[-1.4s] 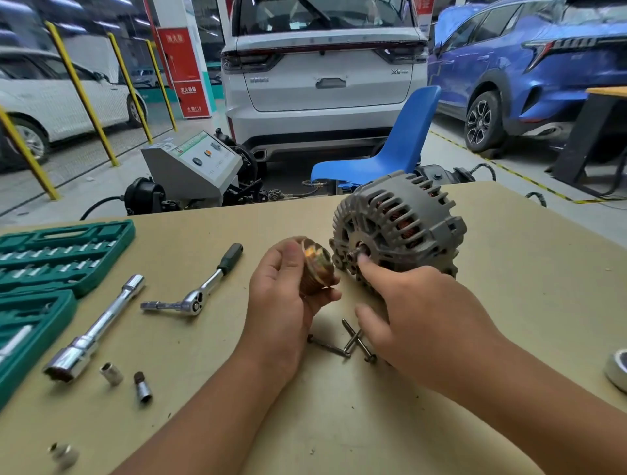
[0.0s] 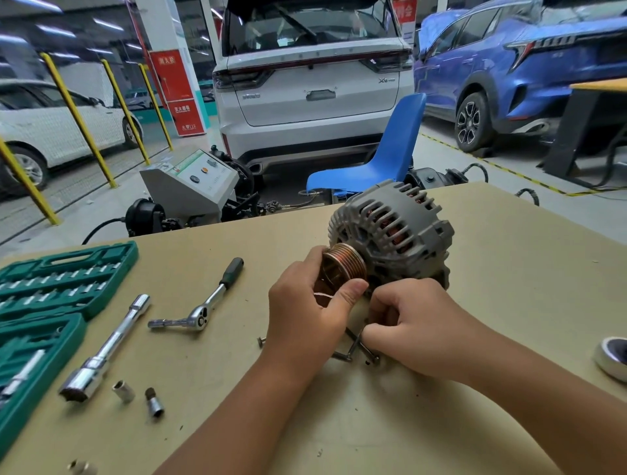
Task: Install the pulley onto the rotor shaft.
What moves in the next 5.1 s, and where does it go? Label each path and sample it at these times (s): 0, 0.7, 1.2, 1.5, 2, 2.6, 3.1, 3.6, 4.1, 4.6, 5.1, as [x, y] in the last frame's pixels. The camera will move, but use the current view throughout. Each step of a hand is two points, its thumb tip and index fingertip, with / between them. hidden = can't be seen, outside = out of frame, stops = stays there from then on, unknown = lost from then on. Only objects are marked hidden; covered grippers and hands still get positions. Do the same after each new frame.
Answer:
steel hex nut: hidden hidden hidden hidden hidden hidden [363, 279] [358, 275] [363, 276] [363, 275] [339, 318]
left hand: [361, 279]/[340, 256] [357, 261]/[333, 250] [366, 279]/[344, 255] [362, 274]/[341, 261] [362, 299]/[337, 241] [359, 283]/[342, 256] [356, 298]/[345, 241] [356, 283]/[346, 248] [354, 287]/[341, 251] [361, 292]/[349, 244] [344, 302]/[325, 242]
right hand: [363, 333]/[374, 336] [363, 339]/[372, 339] [361, 337]/[373, 339] [360, 338]/[373, 339] [360, 335]/[370, 335] [357, 301]/[359, 298] [357, 288]/[360, 287] [353, 284]/[353, 276] [360, 282]/[366, 275] [360, 280]/[368, 289] [371, 275]/[373, 291]

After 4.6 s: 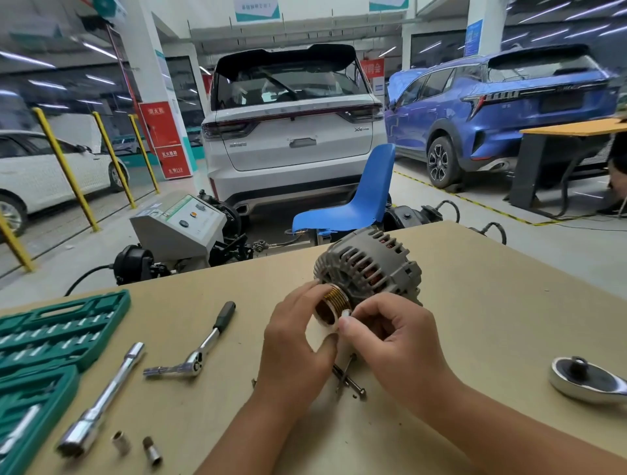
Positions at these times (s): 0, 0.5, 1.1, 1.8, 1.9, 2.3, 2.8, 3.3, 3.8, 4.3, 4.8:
steel hex nut: [345, 314] [326, 355] [305, 401] hidden hidden hidden hidden hidden hidden hidden hidden
left hand: [345, 329]/[332, 286] [331, 339]/[311, 285] [319, 407]/[325, 390] [328, 316]/[330, 305] [328, 316]/[330, 300] [333, 311]/[332, 295] [333, 308]/[329, 292] [330, 308]/[327, 295] [333, 306]/[329, 293] [336, 307]/[331, 299] [335, 304]/[334, 302]
right hand: [343, 319]/[350, 326] [352, 314]/[354, 328] [379, 290]/[381, 314] [367, 297]/[371, 319] [367, 297]/[368, 319] [373, 291]/[375, 312] [374, 289]/[375, 311] [350, 315]/[346, 320] [342, 339]/[332, 333] [342, 340]/[334, 338] [341, 339]/[334, 338]

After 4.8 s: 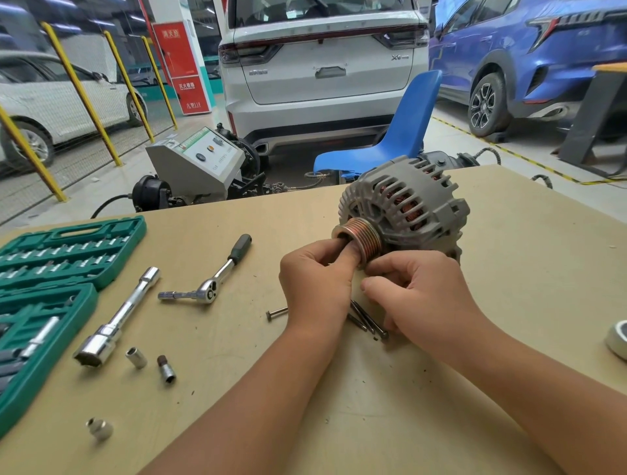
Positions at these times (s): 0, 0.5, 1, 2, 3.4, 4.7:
chrome extension bar with large socket: [120, 316] [120, 316] [120, 316] [120, 316] [120, 316] [121, 234]
left hand: [362, 242]/[361, 239] [362, 239]/[365, 241] [358, 240]/[358, 239] [362, 243]/[360, 240] [355, 242]/[360, 261] [130, 255]/[126, 262]

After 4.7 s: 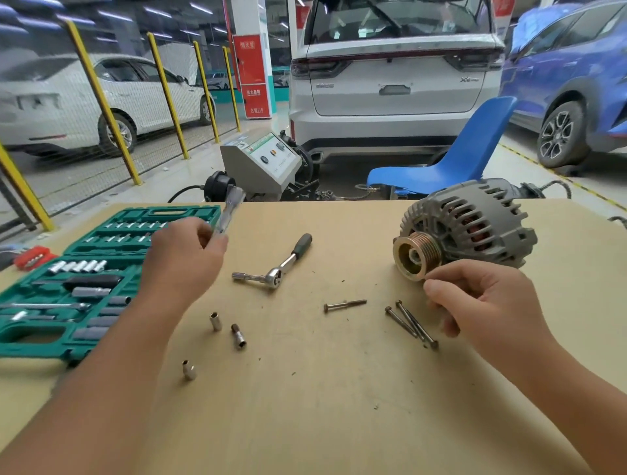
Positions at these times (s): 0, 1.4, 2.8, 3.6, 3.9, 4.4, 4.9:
chrome extension bar with large socket: [223, 217] [363, 284] [369, 286] [373, 279] stops
left hand: [222, 235]/[217, 241] [361, 309]/[368, 276] [340, 287]/[351, 303] [349, 291]/[350, 294] [339, 291]/[336, 285] [339, 286]/[341, 282] [353, 291]/[347, 283]
right hand: [428, 284]/[422, 283] [371, 262]/[353, 284] [377, 265]/[360, 283] [379, 263]/[361, 279] [369, 264]/[350, 282] [373, 264]/[352, 280] [377, 261]/[356, 272]

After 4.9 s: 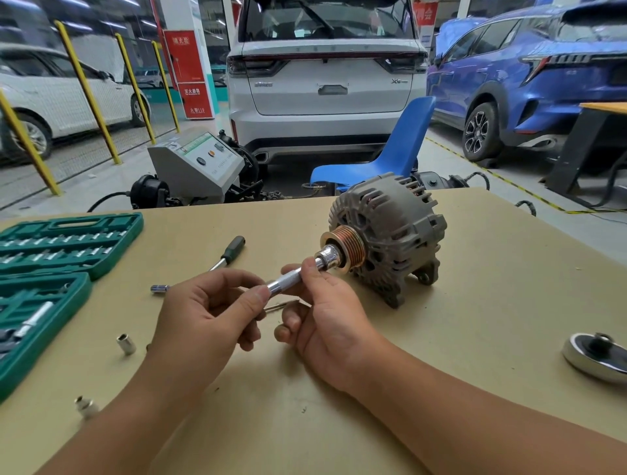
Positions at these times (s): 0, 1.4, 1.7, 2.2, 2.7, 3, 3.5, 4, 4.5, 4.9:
left hand: [271, 293]/[266, 286] [260, 297]/[265, 293] [264, 295]/[271, 296] [258, 300]/[259, 295] [258, 297]/[265, 292] [263, 294]/[269, 295] [261, 289]/[267, 287] [265, 294]/[261, 286] stops

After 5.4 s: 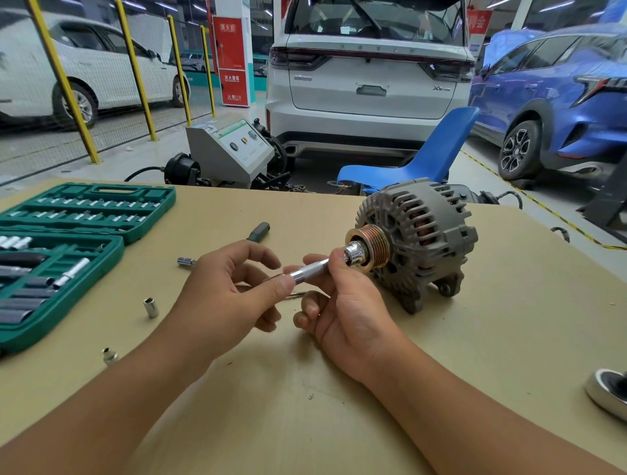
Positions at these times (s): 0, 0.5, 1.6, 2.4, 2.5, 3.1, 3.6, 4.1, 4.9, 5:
left hand: [287, 279]/[282, 274] [293, 274]/[290, 278] [294, 278]/[283, 270] [290, 275]/[275, 269] [289, 275]/[282, 277] [283, 278]/[270, 277] [284, 281]/[260, 274] [297, 290]/[285, 275] [292, 304]/[281, 283] [298, 294]/[287, 274]

